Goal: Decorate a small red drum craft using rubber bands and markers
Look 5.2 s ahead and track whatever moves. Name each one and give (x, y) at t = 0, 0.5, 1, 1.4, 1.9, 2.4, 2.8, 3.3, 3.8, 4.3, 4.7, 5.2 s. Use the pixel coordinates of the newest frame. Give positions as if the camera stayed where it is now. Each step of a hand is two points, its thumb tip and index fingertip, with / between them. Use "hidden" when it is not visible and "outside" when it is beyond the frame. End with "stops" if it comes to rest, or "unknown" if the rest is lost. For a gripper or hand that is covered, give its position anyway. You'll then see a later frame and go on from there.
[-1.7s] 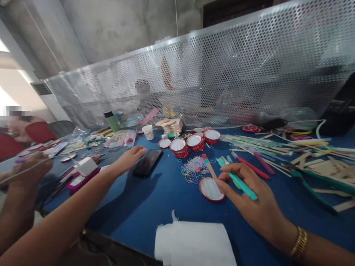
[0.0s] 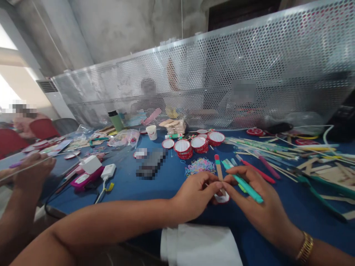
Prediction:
wooden craft stick with colored tip: (219, 171) (214, 178) (216, 190) stops
teal marker: (246, 185) (242, 188) (258, 192) (247, 200) (243, 200) (245, 199) (243, 200) stops
left hand: (224, 183)/(224, 188) (222, 183)/(223, 198) (229, 188)/(222, 195) (231, 191)/(225, 199) stops
right hand: (225, 182)/(230, 174) (223, 186)/(226, 178) (243, 183)/(232, 178) (237, 193)/(237, 191) (235, 193)/(235, 193) stops

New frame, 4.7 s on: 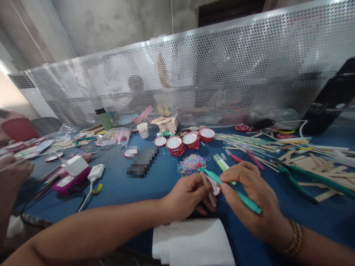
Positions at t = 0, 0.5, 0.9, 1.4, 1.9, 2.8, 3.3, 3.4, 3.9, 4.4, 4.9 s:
teal marker: (232, 191) (229, 191) (232, 190) (231, 191) (231, 192) (231, 191) (232, 192) (231, 191) (232, 193) (237, 187) (246, 143)
right hand: (224, 186)/(223, 186) (223, 186)/(222, 187) (224, 186)/(223, 187) (224, 186)/(223, 188) (224, 187)/(223, 188) (223, 187)/(223, 188) (223, 187)/(222, 189) (223, 187)/(222, 188) (224, 188)/(222, 189) (227, 182)/(226, 182) (248, 144)/(245, 139)

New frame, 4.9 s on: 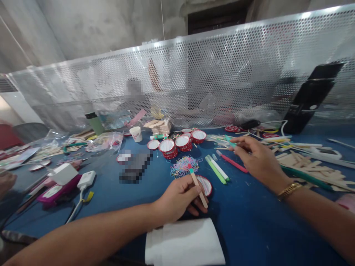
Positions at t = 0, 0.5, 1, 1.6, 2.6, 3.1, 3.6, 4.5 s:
teal marker: (233, 145) (227, 165) (226, 168) (222, 163) stops
right hand: (235, 145)/(232, 141) (231, 164)/(233, 166) (226, 167)/(232, 173) (225, 164)/(229, 165) (222, 168)/(229, 174) (228, 167)/(235, 172) (220, 164)/(220, 161) (213, 188)/(214, 188)

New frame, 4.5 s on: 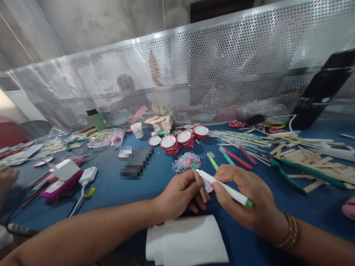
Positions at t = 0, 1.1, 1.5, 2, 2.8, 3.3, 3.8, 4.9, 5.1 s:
right hand: (216, 185)/(216, 185) (214, 186)/(214, 187) (217, 184)/(215, 185) (214, 188)/(214, 188) stops

